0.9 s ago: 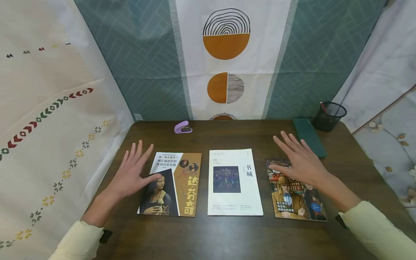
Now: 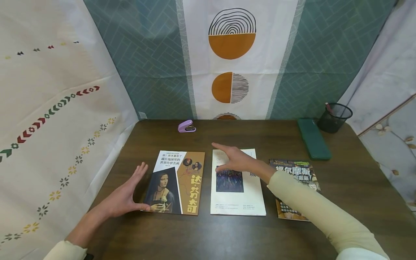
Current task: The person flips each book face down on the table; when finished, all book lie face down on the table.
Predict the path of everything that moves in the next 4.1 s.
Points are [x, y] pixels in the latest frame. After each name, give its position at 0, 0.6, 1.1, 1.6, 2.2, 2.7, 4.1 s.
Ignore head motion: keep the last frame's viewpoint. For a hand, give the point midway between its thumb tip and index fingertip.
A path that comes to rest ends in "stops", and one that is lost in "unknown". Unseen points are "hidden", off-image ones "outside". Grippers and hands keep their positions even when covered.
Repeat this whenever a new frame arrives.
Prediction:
ochre and white art book with a portrait cover: [176, 182] [176, 182] [174, 182] [174, 182] [175, 180] [174, 171] [169, 151]
left hand: [147, 187] [151, 193] [152, 196] [152, 201] [149, 198] [142, 185] [127, 168]
right hand: [212, 157] [199, 158] [197, 158] [197, 160] [197, 160] [197, 158] [204, 144]

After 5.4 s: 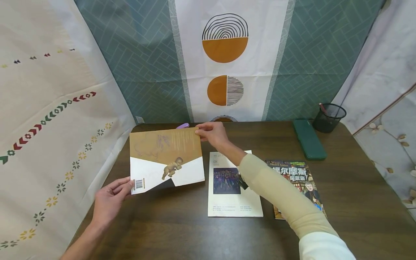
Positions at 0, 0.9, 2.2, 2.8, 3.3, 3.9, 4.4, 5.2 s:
ochre and white art book with a portrait cover: [166, 159] [174, 169] [176, 176] stops
left hand: [131, 181] [147, 197] [149, 204] [143, 190] [140, 173] [145, 177] [145, 179] [144, 180]
right hand: [194, 129] [191, 135] [189, 147] [191, 148] [194, 156] [200, 168] stops

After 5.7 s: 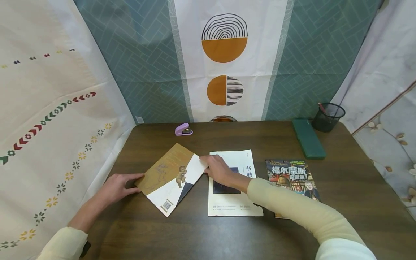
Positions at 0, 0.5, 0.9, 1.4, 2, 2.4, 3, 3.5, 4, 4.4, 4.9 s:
left hand: [139, 183] [138, 189] [138, 195] [140, 203] [142, 208] [141, 207] [151, 180] [189, 175] [213, 195] [213, 200] [214, 201]
right hand: [200, 165] [198, 162] [196, 160] [196, 158] [196, 157] [196, 157] [208, 154] [228, 153] [244, 154] [247, 155] [248, 156]

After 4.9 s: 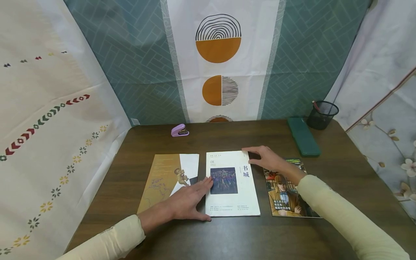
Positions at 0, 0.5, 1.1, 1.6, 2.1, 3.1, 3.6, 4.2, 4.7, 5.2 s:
white book with a pale green back cover: [231, 183] [231, 183] [232, 180] [233, 175] [231, 171] [224, 150] [225, 158] [223, 164] [222, 168] [222, 171]
left hand: [211, 201] [211, 203] [211, 193] [206, 182] [200, 175] [182, 157] [184, 173] [190, 189] [196, 198] [201, 203]
right hand: [244, 155] [246, 157] [245, 159] [247, 162] [251, 161] [263, 149] [261, 139] [249, 134] [240, 134] [235, 136]

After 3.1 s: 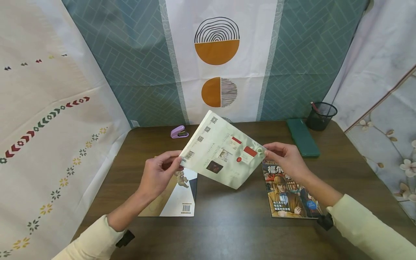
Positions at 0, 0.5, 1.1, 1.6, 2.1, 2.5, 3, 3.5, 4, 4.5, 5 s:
white book with a pale green back cover: [223, 151] [224, 160] [222, 165] [221, 169] [222, 172] [223, 174] [223, 176] stops
left hand: [182, 159] [184, 174] [189, 190] [195, 199] [200, 204] [203, 207] [205, 209] [205, 213] [200, 202] [190, 178] [191, 178]
right hand: [262, 150] [260, 140] [248, 136] [239, 135] [234, 137] [231, 140] [231, 141] [232, 144] [235, 149] [244, 164] [251, 172]

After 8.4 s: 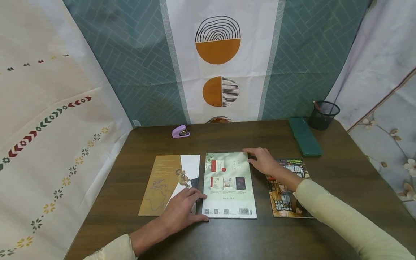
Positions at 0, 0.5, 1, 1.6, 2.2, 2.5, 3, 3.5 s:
colorful Sherlock Holmes book: [292, 188] [292, 188] [292, 188] [292, 188] [293, 187] [293, 188] [294, 187] [300, 175]
left hand: [206, 209] [215, 184] [251, 191] [274, 209] [278, 213] [276, 209] [277, 200] [276, 183]
right hand: [244, 155] [262, 153] [290, 160] [295, 162] [296, 165] [296, 165] [301, 168] [303, 171]

